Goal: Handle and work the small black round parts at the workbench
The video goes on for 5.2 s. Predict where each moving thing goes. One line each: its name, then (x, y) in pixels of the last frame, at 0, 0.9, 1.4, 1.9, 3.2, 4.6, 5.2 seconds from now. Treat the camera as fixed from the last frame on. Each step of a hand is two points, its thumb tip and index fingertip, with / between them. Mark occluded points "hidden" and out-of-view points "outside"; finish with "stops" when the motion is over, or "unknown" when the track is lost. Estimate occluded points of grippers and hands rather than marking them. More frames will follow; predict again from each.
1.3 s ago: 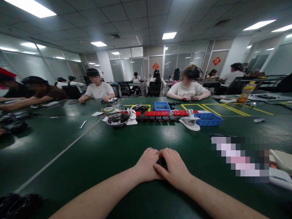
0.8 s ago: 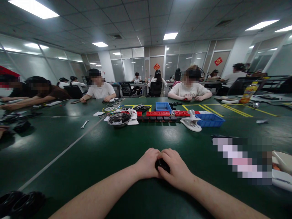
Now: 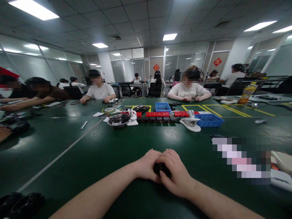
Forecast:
black round threaded ring: (162, 168) (163, 164) (157, 166) (161, 167) (156, 164) (161, 164) (162, 169)
left hand: (162, 181)/(169, 161) (167, 180)/(166, 162) (159, 180)/(166, 167) (165, 184)/(168, 157) (159, 176)/(164, 166) (162, 176)/(166, 163) (163, 182)/(169, 160)
right hand: (163, 172)/(157, 167) (160, 164)/(162, 162) (164, 178)/(157, 179) (160, 172)/(158, 164) (165, 174)/(159, 177) (162, 166)/(158, 163) (159, 174)/(157, 168)

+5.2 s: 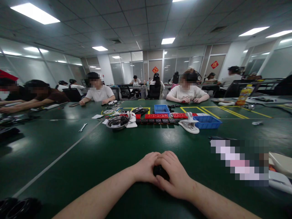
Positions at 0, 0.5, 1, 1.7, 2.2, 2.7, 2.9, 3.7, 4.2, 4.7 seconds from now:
black round threaded ring: (161, 172) (161, 165) (161, 166) (156, 169) (161, 167) (163, 164) (164, 159) (167, 154) (168, 154) (167, 156)
black round threaded core: hidden hidden hidden hidden hidden hidden (159, 166) (154, 156) (154, 155) (114, 162)
left hand: (162, 185)/(169, 162) (167, 182)/(163, 161) (164, 179)/(163, 164) (161, 182)/(164, 170) (165, 186)/(168, 162) (168, 182)/(164, 163) (167, 179)/(162, 162) (162, 162)/(156, 147) (159, 161)/(158, 153) unknown
right hand: (158, 177)/(156, 171) (160, 165)/(160, 164) (159, 167)/(159, 164) (167, 182)/(162, 186) (155, 172)/(158, 163) (159, 165)/(159, 159) (164, 156)/(160, 149) (166, 156)/(167, 152) (168, 149)/(169, 144) (169, 149)/(168, 145)

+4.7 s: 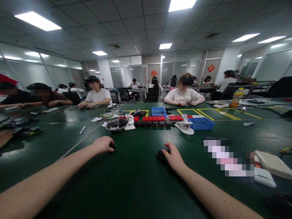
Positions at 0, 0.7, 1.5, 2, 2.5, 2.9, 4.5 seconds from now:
black round threaded ring: (163, 156) (163, 155) (162, 156) (166, 152) (124, 153) (85, 154) hidden
black round threaded core: (113, 161) (62, 171) (56, 177) stops

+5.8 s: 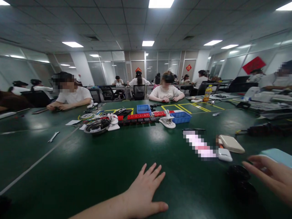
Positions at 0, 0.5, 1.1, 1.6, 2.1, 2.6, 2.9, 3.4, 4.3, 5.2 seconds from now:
black round two-piece fitting: (239, 174) (236, 172) (154, 178) (140, 169) (140, 169) (139, 171) (133, 172) (139, 171) (133, 176) (140, 172)

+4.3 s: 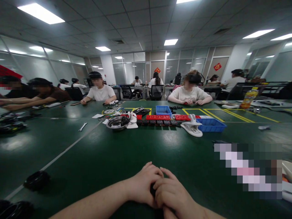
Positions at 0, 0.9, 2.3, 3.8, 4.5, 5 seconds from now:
black round two-piece fitting: (154, 189) (162, 185) (162, 186) (162, 185) (161, 188) (155, 192)
left hand: (160, 209)/(165, 191) (164, 198)/(163, 181) (165, 202)/(164, 181) (167, 207)/(164, 177) (161, 203)/(166, 181) (162, 211)/(171, 181)
right hand: (167, 202)/(160, 211) (159, 185)/(160, 180) (159, 187)/(160, 181) (157, 190)/(159, 179) (164, 192)/(156, 182) (165, 204)/(156, 204)

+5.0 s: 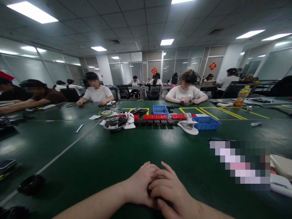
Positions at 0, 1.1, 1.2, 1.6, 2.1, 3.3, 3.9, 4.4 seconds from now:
black round two-piece fitting: (152, 190) (159, 183) (158, 185) (151, 187) (159, 185) (153, 186) (160, 186) (158, 192)
left hand: (160, 208)/(168, 178) (161, 200)/(162, 179) (160, 202)/(162, 182) (159, 206)/(164, 186) (164, 209)/(162, 174) (159, 208)/(164, 183) (164, 203)/(158, 186) (161, 207)/(163, 191)
right hand: (161, 200)/(152, 201) (158, 184)/(157, 180) (160, 187)/(156, 182) (162, 204)/(150, 201) (155, 188)/(156, 180) (163, 209)/outside (156, 189)/(159, 186) (163, 202)/(154, 198)

